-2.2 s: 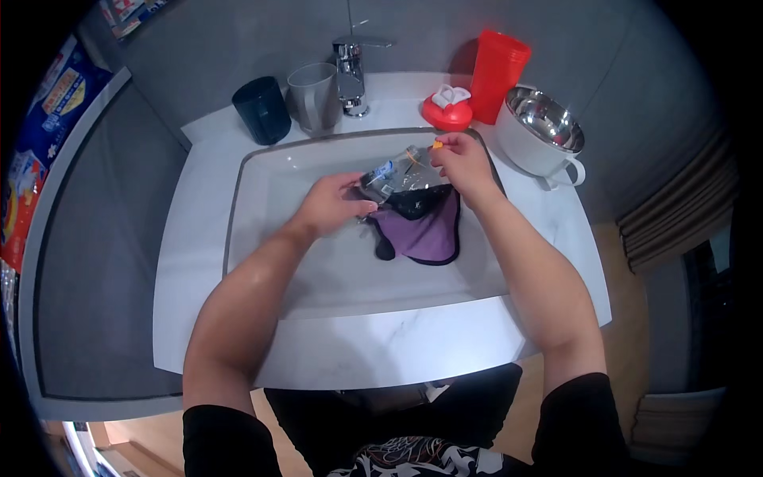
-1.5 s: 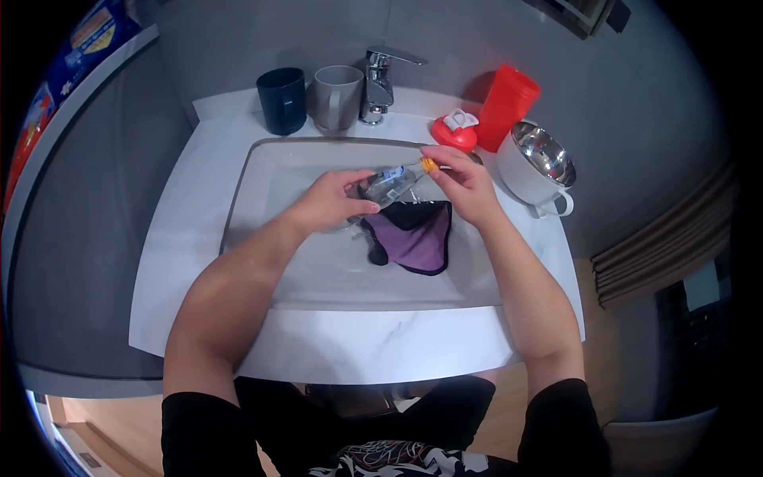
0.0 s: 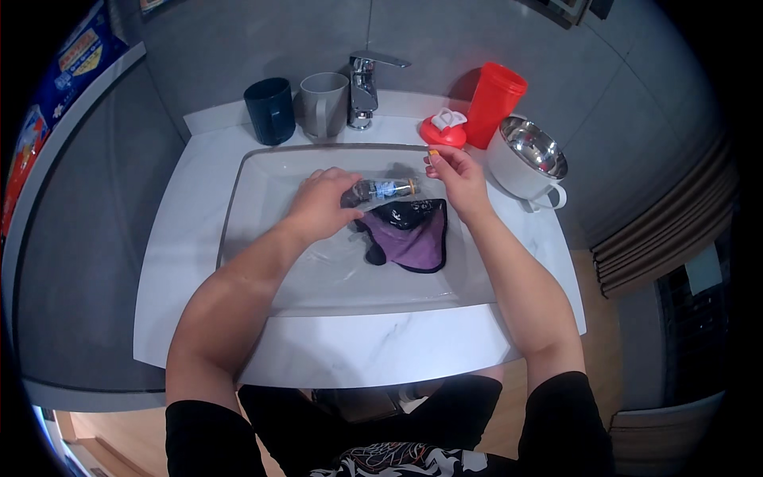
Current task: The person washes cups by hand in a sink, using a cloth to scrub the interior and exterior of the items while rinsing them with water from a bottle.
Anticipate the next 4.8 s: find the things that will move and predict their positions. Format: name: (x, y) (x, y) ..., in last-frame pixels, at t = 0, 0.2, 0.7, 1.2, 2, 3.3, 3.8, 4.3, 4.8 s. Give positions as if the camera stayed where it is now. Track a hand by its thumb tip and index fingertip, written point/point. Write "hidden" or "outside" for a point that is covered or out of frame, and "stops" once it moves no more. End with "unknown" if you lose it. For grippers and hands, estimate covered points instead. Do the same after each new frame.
clear glass bottle with blue label: (374, 190) (371, 191) (372, 181) (375, 185) (381, 192) (354, 221) (362, 217) (370, 210) (379, 206)
small orange bottle cap: (433, 154) (430, 158) (425, 161) (420, 165) (425, 185) hidden hidden hidden hidden
left hand: (359, 214)/(361, 179) (352, 214)/(358, 180) (356, 206)/(355, 169) (363, 212)/(364, 177) (364, 220)/(370, 184) (326, 230)/(346, 195) (331, 231)/(341, 186) (342, 237)/(330, 218) (352, 239)/(343, 229)
right hand: (433, 157)/(428, 152) (428, 161)/(425, 158) (424, 165)/(422, 159) (423, 175)/(414, 155) (426, 162)/(430, 189) (385, 246)/(390, 229) (383, 230)/(391, 213) (399, 188)/(402, 194) (416, 169)/(419, 183)

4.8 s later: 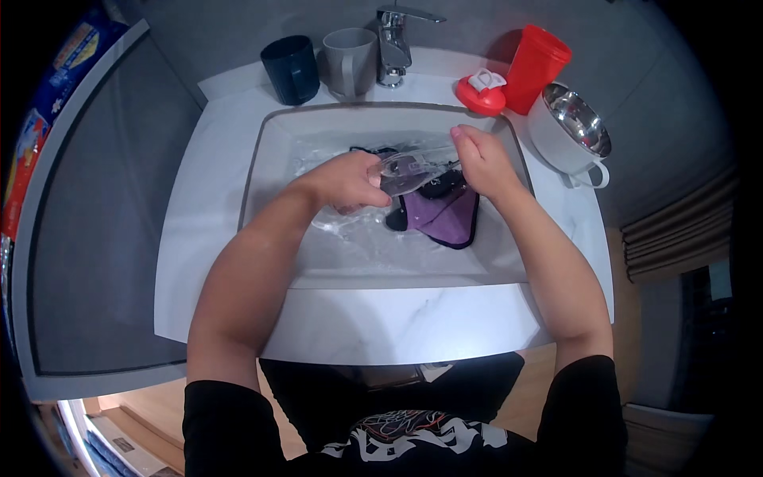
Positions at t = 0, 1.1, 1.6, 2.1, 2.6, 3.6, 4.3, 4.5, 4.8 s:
clear glass bottle with blue label: (411, 169) (405, 165) (430, 109) (626, 2) (484, 118) (408, 218) (249, 97) (390, 171) (396, 99)
small orange bottle cap: hidden hidden hidden (440, 90) (444, 216) hidden (183, 28) (458, 174) (427, 21)
left hand: (382, 204)/(372, 192) (407, 179)/(390, 129) (395, 142)/(375, 110) (415, 139)/(382, 110) (415, 132)/(414, 142) (410, 152)/(442, 201) (286, 131)/(290, 99) (336, 185)/(347, 155) (387, 152)/(381, 139)
right hand: (453, 132)/(454, 146) (424, 201)/(430, 172) (419, 162)/(453, 112) (537, 45)/outside (451, 145)/(477, 97) (455, 182)/(440, 155) (616, 226)/(590, 236) (610, 227)/(585, 244) (599, 222)/(577, 244)

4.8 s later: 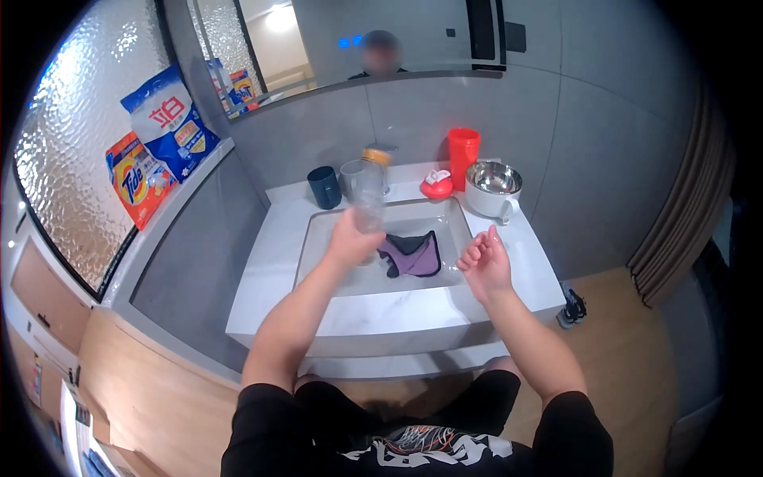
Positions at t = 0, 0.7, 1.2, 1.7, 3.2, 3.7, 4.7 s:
clear glass bottle with blue label: (370, 197) (373, 209) (382, 224) (364, 211) (389, 234) (388, 241) (382, 241)
small orange bottle cap: (377, 156) (407, 193) (417, 211) (373, 176) hidden hidden (411, 221)
left hand: (368, 222)/(367, 217) (356, 232)/(357, 214) (363, 240)/(359, 222) (370, 239)/(355, 223) (370, 259)/(369, 238) (373, 267)/(373, 246) (366, 266)/(366, 245)
right hand: (493, 226)/(480, 243) (447, 208)/(446, 230) (464, 174)/(453, 193) (449, 187)/(438, 204) (409, 205)/(418, 221) (407, 206)/(417, 222) (405, 217)/(409, 217)

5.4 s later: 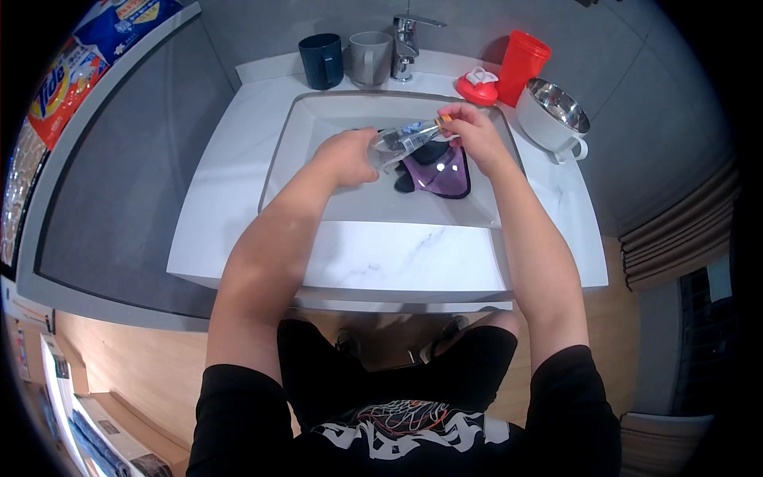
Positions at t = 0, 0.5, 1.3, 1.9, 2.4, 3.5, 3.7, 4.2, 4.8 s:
clear glass bottle with blue label: (398, 141) (394, 140) (388, 139) (371, 108) (346, 65) (350, 68) (353, 69) (362, 79) (363, 112)
small orange bottle cap: (445, 120) (452, 120) hidden hidden hidden hidden hidden hidden (425, 149)
right hand: (442, 120)/(439, 117) (449, 115)/(448, 114) (456, 106)/(457, 108) (451, 105)/(452, 108) (452, 105)/(452, 108) (451, 105)/(452, 108) (442, 110)/(443, 114) (413, 144)/(412, 142) (424, 141)/(418, 142)

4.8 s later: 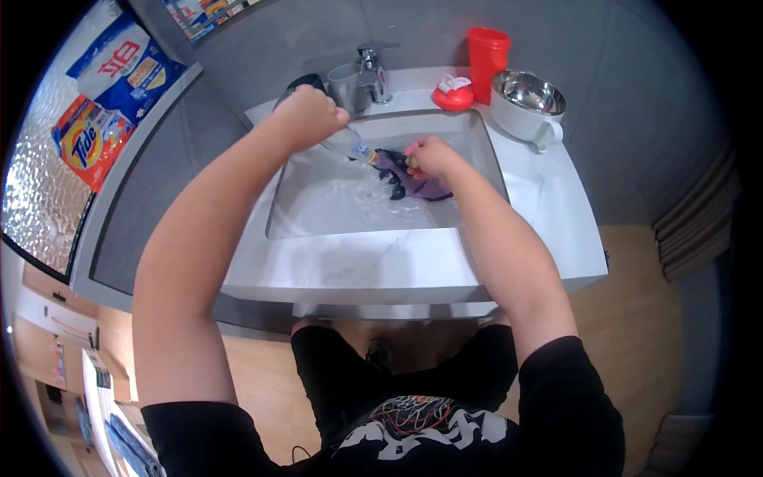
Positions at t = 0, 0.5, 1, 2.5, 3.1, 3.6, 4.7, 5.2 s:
clear glass bottle with blue label: (341, 141) (342, 172) (357, 178) (376, 160) (379, 161) (367, 171) (380, 176) (379, 183)
small orange bottle cap: (412, 162) (424, 168) (434, 173) (415, 136) (418, 128) (422, 166) hidden hidden
left hand: (319, 122)/(325, 119) (328, 163)/(332, 157) (338, 177)/(344, 169) (354, 195)/(354, 172) (358, 195)/(358, 173) (341, 191)/(344, 176) (359, 192)/(362, 164) (355, 196)/(368, 175)
right hand: (410, 155)/(406, 157) (431, 163)/(430, 164) (437, 175)/(434, 172) (420, 135)/(420, 131) (420, 133)/(422, 124) (420, 164)/(422, 163) (422, 185)/(426, 166) (431, 200)/(424, 185)

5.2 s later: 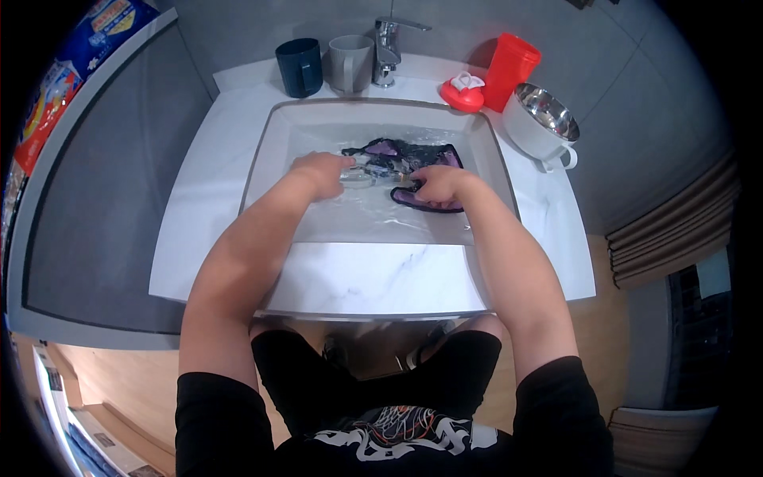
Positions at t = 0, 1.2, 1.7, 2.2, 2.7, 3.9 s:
clear glass bottle with blue label: (362, 175) (349, 141) (332, 140) (350, 164) (362, 158) (374, 151)
left hand: (335, 188)/(349, 164) (317, 120)/(327, 114) (302, 123)/(319, 115) (306, 161)/(317, 152) (321, 165)/(331, 153) (347, 160)/(349, 154)
right hand: (420, 201)/(410, 182) (423, 182)/(424, 185) stops

